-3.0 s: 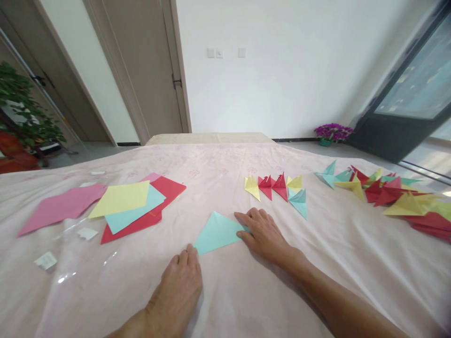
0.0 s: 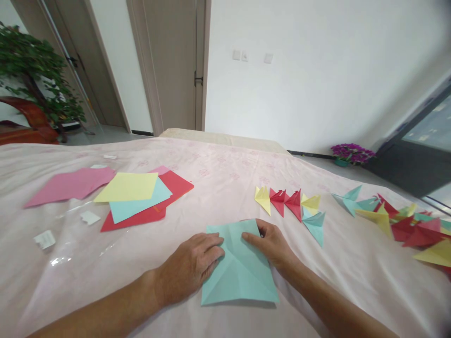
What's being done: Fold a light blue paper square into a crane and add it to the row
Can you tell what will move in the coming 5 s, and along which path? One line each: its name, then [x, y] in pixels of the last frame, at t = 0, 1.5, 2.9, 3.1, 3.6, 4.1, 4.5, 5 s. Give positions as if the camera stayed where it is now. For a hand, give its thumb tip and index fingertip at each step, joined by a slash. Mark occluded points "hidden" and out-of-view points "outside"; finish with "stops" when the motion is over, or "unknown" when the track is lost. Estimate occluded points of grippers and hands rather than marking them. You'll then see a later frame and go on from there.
light blue origami paper square: [238, 262] [230, 272] stops
left hand: [217, 259]/[224, 257] [207, 244]/[214, 231] [204, 236]/[213, 228] [203, 237]/[212, 228] [204, 237]/[212, 227] [203, 237]/[212, 228] [207, 235]/[211, 230] [208, 233]/[208, 234]
right hand: [243, 235]/[242, 232] [254, 256]/[231, 240] [251, 258]/[227, 251] stops

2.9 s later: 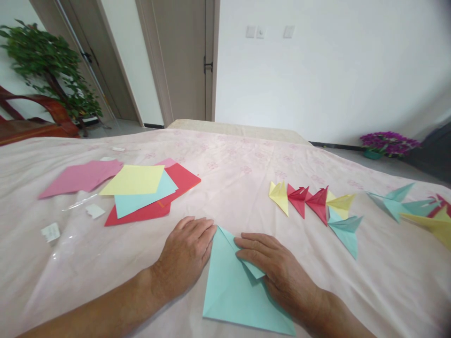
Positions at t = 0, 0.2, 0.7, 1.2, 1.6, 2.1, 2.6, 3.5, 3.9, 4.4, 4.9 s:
right hand: [266, 268]/[236, 257] [266, 268]/[236, 257] [266, 269]/[236, 257] [269, 271]/[236, 258] [267, 269]/[236, 257] [267, 269]/[238, 259] [270, 272]/[237, 259] [266, 265]/[241, 261] [263, 265]/[246, 264] [271, 272]/[248, 266] [274, 271]/[252, 269]

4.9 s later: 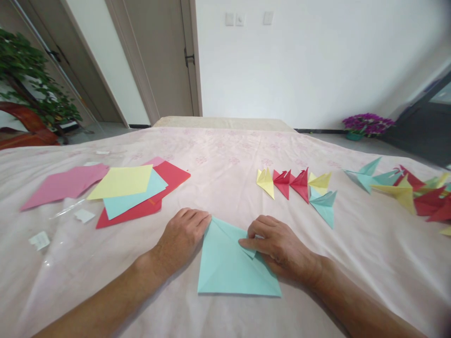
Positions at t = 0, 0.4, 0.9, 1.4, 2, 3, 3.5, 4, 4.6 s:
light blue origami paper square: [230, 259] [230, 259] [230, 258] [231, 260] [230, 260] [233, 260] [241, 256] [211, 275] [217, 235]
left hand: [203, 225]/[212, 220] [203, 226]/[212, 220] [201, 227]/[211, 221] [202, 226]/[219, 216] [199, 226]/[214, 217] [216, 243]/[215, 213] [224, 270]/[237, 265] [194, 244]/[189, 237] [220, 208]/[220, 210]
right hand: [260, 246]/[241, 247] [260, 250]/[242, 250] [256, 247]/[243, 251] [245, 237]/[236, 235] [252, 244]/[234, 233] [267, 258]/[253, 253] [264, 230]/[254, 232] [240, 268]/[224, 239] [249, 245]/[238, 243]

